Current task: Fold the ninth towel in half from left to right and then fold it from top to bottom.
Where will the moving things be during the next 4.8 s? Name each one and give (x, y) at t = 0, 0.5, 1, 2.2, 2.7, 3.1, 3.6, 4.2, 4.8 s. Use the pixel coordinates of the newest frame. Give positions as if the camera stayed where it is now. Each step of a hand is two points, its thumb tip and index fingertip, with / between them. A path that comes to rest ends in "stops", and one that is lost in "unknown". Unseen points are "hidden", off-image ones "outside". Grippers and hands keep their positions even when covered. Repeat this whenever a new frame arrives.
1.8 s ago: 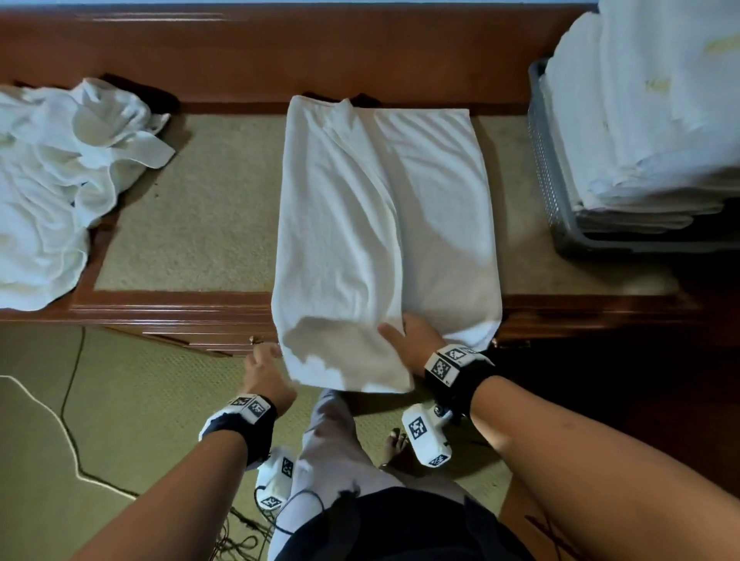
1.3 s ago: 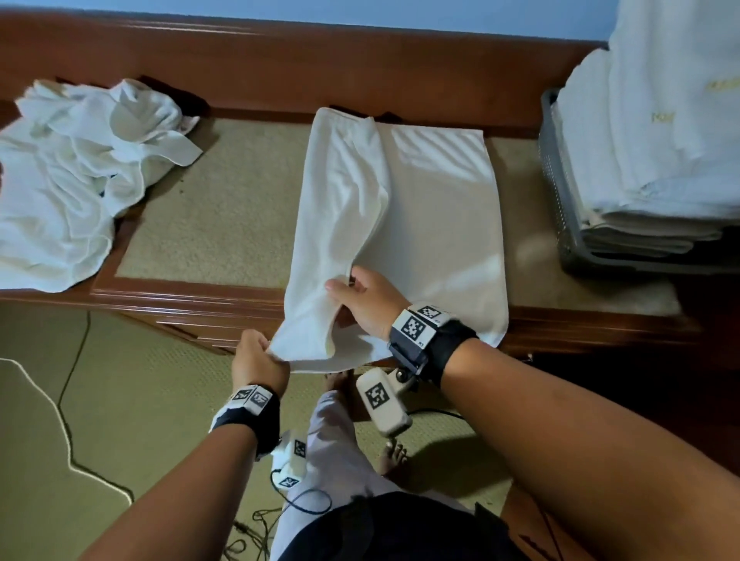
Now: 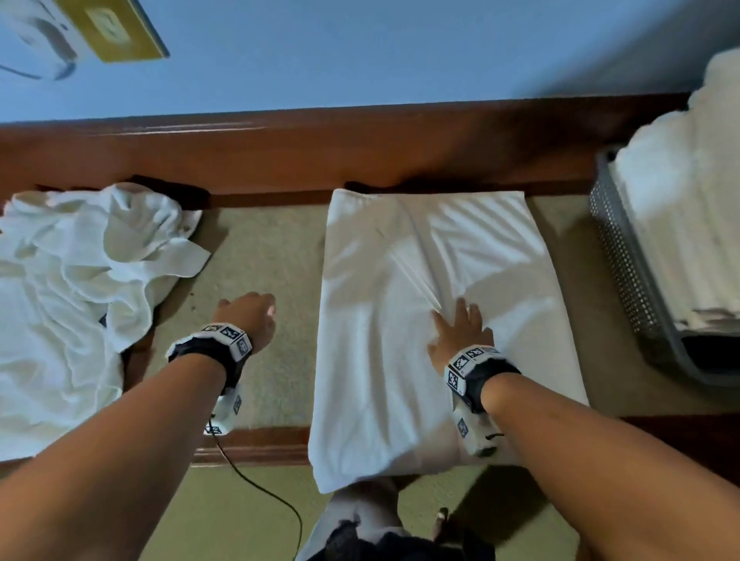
white hotel towel with gold lettering: (437, 330) (422, 307) (423, 307) (444, 350) (401, 375) (385, 355) (389, 348) (387, 328) (379, 307)
left hand: (267, 310)/(271, 307) (334, 220)/(326, 224) (325, 203)/(321, 217) (346, 449)/(311, 423) (397, 454)/(394, 462) (327, 480)/(323, 483) (314, 344)/(319, 335) (360, 279)/(356, 273) (350, 257)/(341, 262)
right hand: (435, 336)/(436, 305) (427, 229)/(443, 201) (415, 201)/(427, 187) (575, 484)/(588, 469) (441, 493)/(421, 442) (498, 464)/(474, 447) (449, 387)/(430, 361) (427, 302)/(432, 265) (367, 223)/(367, 190)

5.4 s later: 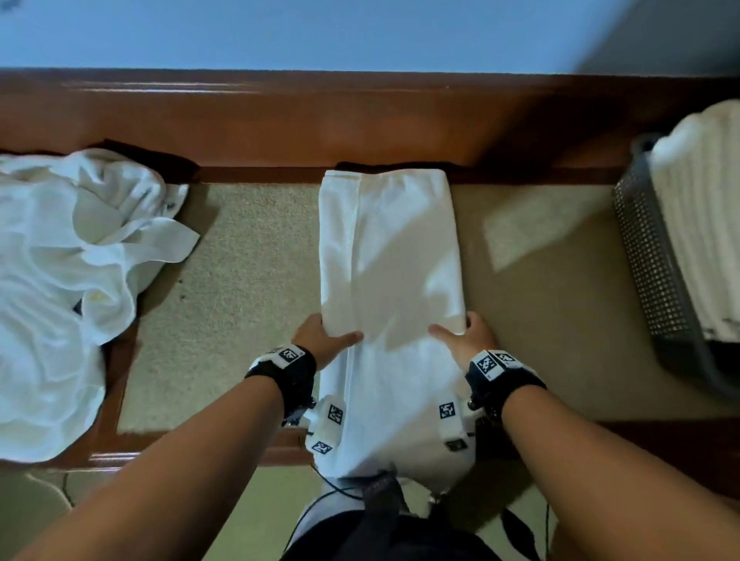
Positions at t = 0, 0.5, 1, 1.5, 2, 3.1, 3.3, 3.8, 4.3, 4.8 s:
white hotel towel with gold lettering: (392, 318) (407, 422) outside outside outside (404, 442) (411, 411) (408, 352) (401, 314) (405, 318)
left hand: (364, 342)/(340, 328) outside/(356, 543) outside outside outside (330, 354)/(325, 348) (342, 309)/(336, 309) (340, 243)/(343, 241) (334, 236)/(331, 241) (353, 236)/(342, 236)
right hand: (429, 335)/(450, 329) (459, 554)/(458, 536) outside outside outside (523, 372)/(508, 353) (516, 328)/(505, 315) (489, 245)/(475, 239) (451, 229)/(459, 237) (437, 230)/(452, 219)

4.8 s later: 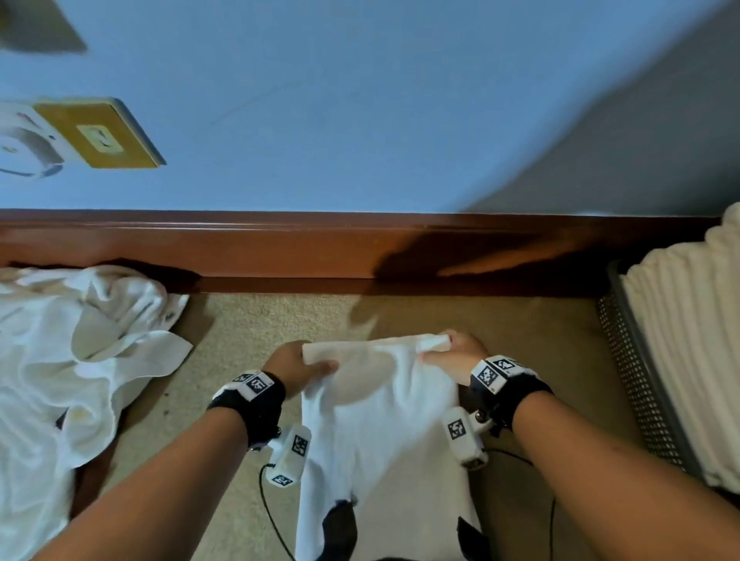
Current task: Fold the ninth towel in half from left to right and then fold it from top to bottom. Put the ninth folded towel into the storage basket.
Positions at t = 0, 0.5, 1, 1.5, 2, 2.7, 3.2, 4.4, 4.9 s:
white hotel towel with gold lettering: (386, 449) (383, 419) (370, 445) (375, 452) (479, 460) hidden outside outside outside
left hand: (336, 360)/(325, 356) (296, 473)/(289, 457) (298, 498)/(285, 508) (315, 500)/(298, 488) (401, 416)/(410, 391) outside outside outside outside
right hand: (420, 353)/(434, 340) (483, 470)/(482, 459) (423, 502)/(447, 493) (423, 502)/(457, 480) (574, 438)/(563, 435) unknown

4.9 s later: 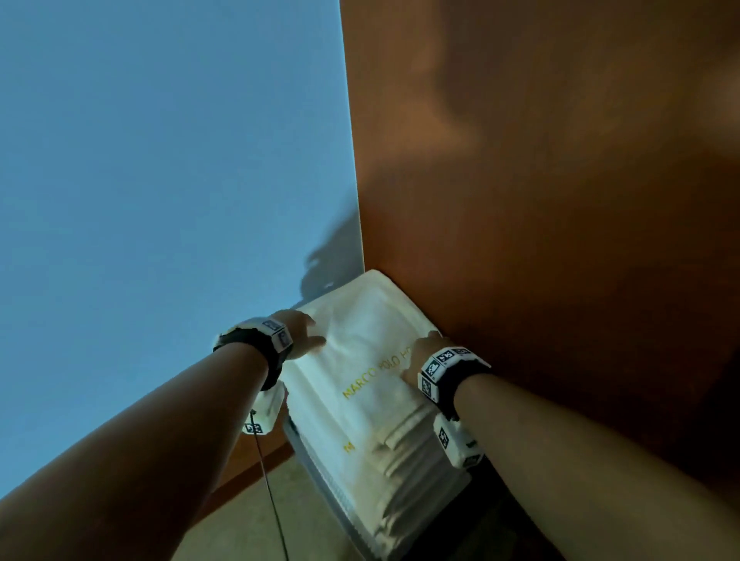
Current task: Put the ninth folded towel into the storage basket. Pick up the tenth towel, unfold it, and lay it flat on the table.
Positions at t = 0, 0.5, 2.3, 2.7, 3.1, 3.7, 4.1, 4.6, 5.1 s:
white hotel towel with gold lettering: (362, 349) (373, 304) stops

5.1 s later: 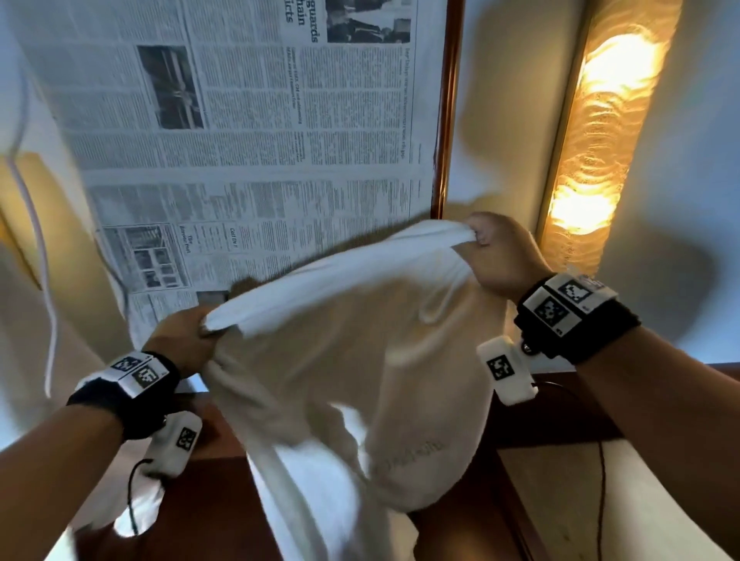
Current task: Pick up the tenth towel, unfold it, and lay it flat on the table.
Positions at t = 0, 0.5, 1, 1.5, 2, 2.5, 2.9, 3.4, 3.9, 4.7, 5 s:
white hotel towel with stitched lettering: (358, 376) (349, 468) (485, 498) outside hidden outside outside hidden outside hidden hidden
left hand: (231, 319)/(224, 322) (354, 342)/(344, 334) (431, 430)/(417, 419) unknown
right hand: (452, 245)/(460, 255) (350, 398)/(352, 376) (626, 362)/(628, 378) unknown

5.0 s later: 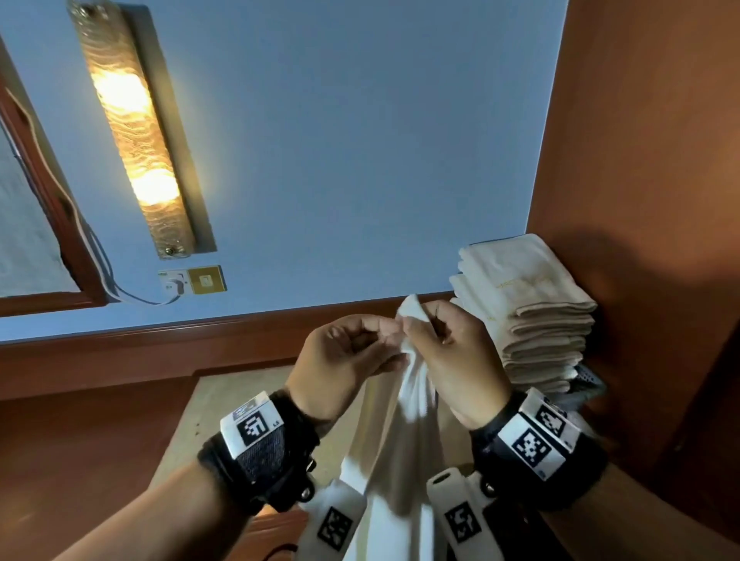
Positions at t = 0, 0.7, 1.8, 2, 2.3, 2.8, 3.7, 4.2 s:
white hotel towel with stitched lettering: (399, 451) (390, 427) (377, 442) (366, 450) (356, 470) (369, 517) (356, 489) (317, 491)
left hand: (390, 346)/(399, 332) (382, 307)/(371, 310) (363, 281)/(361, 292) (304, 267)/(300, 275) (194, 272)/(192, 279) (378, 436)/(381, 390) (353, 398)/(333, 402) (287, 402)/(274, 410)
right hand: (409, 316)/(403, 320) (396, 310)/(411, 316) (392, 393)/(398, 404) (402, 422)/(401, 429) (453, 458)/(481, 464) (365, 402)/(390, 424) (415, 433)/(453, 441) (383, 425)/(400, 417)

